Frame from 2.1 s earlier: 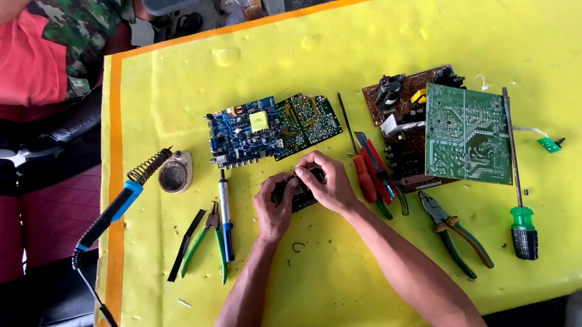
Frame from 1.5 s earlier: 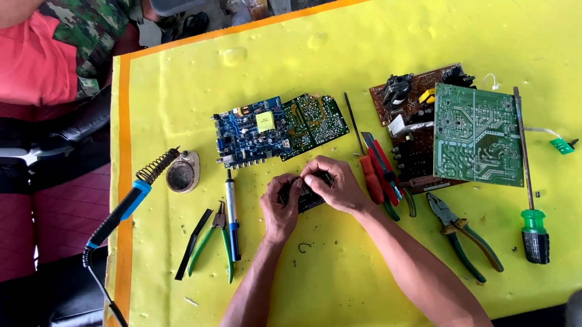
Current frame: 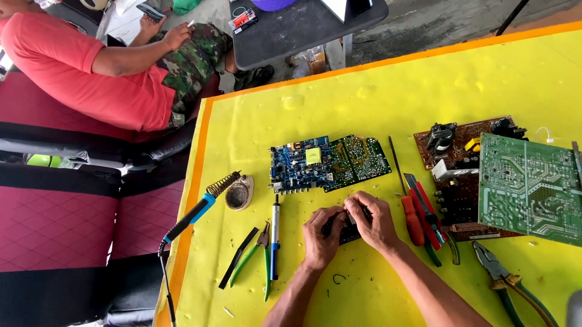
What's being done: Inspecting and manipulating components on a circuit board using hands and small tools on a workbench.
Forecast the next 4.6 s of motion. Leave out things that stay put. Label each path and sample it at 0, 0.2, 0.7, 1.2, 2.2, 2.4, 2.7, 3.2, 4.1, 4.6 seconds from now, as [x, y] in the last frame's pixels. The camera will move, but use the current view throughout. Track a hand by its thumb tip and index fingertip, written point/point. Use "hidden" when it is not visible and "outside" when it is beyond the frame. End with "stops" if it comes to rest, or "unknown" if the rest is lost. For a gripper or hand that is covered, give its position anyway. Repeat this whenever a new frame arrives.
left hand: [343, 214]/[345, 210] [342, 214]/[342, 210] [341, 214]/[340, 210] [339, 215]/[340, 210] [343, 213]/[342, 210] [344, 213]/[341, 211] [343, 215]/[340, 210] [340, 212]/[340, 207] [328, 206]/[339, 210] [333, 209]/[337, 211]
right hand: [349, 198]/[345, 208] [349, 199]/[347, 209] [343, 206]/[341, 209] [338, 213]/[336, 206] [348, 203]/[347, 208] [349, 201]/[346, 205] [340, 205]/[337, 204] [344, 200]/[339, 201] [348, 202]/[345, 201] [349, 199]/[346, 201]

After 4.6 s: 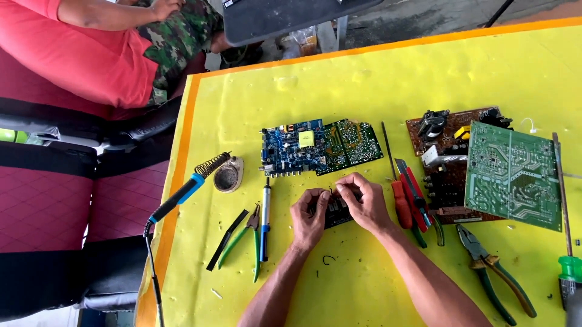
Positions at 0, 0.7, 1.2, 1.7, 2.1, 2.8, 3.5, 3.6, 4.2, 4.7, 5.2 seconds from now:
left hand: [325, 192]/[329, 195] [335, 199]/[330, 198] [335, 199]/[329, 198] [334, 199]/[328, 199] [332, 201]/[331, 193] [329, 199]/[330, 195] [329, 198]/[329, 194] [327, 194]/[332, 198] [330, 195]/[334, 197] [331, 196]/[334, 198] [334, 198]/[334, 199]
right hand: [341, 184]/[338, 185] [337, 184]/[335, 186] [338, 185]/[336, 189] [338, 184]/[335, 187] [335, 191]/[335, 190] [334, 193]/[332, 190] [336, 190]/[334, 183] [336, 191]/[333, 192] [341, 187]/[340, 196] [341, 185]/[337, 193] [333, 187]/[330, 194]

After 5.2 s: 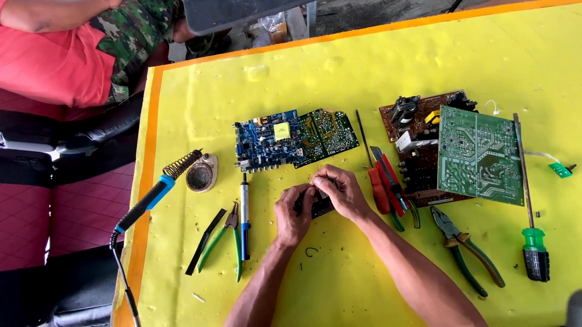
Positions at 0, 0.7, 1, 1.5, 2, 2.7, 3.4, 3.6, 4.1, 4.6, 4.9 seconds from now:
left hand: [313, 190]/[313, 191] [313, 190]/[313, 190] [312, 190]/[312, 190] [308, 189]/[309, 187] [307, 190]/[311, 185] [300, 186]/[308, 184] [318, 191]/[313, 185] [317, 190]/[315, 187] [317, 188]/[317, 186] [313, 190]/[314, 188] [312, 190]/[313, 188]
right hand: [312, 179]/[309, 186] [313, 174]/[312, 188] [316, 173]/[311, 185] [314, 176]/[312, 183] [316, 177]/[315, 182] [319, 180]/[314, 180] [317, 179]/[314, 183] [316, 178]/[314, 181] [372, 160]/[374, 153] [382, 172]/[394, 170] [379, 174]/[393, 167]

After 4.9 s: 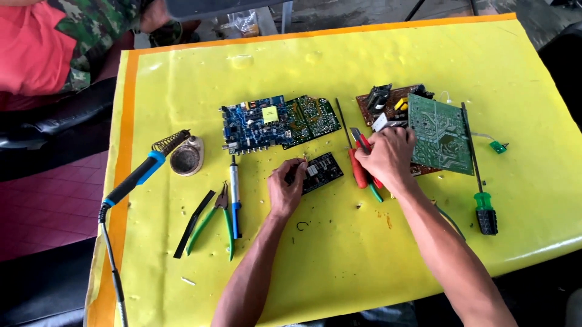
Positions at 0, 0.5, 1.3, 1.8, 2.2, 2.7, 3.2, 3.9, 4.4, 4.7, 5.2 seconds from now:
red utility knife: [366, 153] [387, 132] [358, 149] [335, 149] [338, 155] stops
right hand: [362, 151]/[372, 146] [389, 129]/[395, 122] [355, 142]/[352, 134] [322, 156]/[319, 144] [318, 161]/[306, 145] [318, 167]/[304, 152] stops

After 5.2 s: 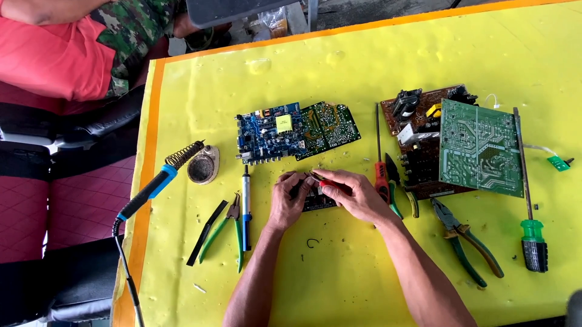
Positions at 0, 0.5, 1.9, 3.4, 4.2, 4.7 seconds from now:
red utility knife: [336, 187] [333, 186] [331, 191] [345, 175] [338, 183] [335, 187]
right hand: [322, 189]/[311, 167] [320, 188]/[313, 166] [313, 195]/[303, 164] [334, 176]/[329, 151] [323, 183]/[315, 161] [322, 189]/[319, 158]

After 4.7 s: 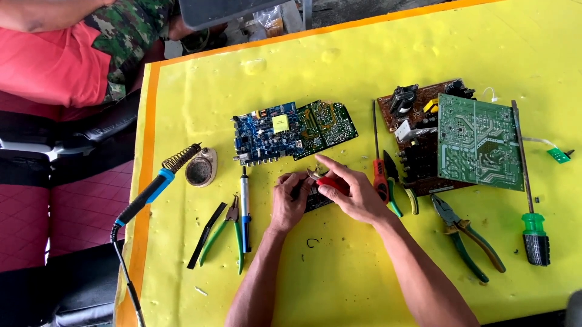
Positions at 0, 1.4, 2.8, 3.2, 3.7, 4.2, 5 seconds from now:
right hand: [320, 188]/[316, 157] [317, 196]/[309, 167] [315, 193]/[304, 166] [316, 190]/[307, 168] [331, 186]/[324, 156] [323, 190]/[313, 167] [318, 196]/[308, 165]

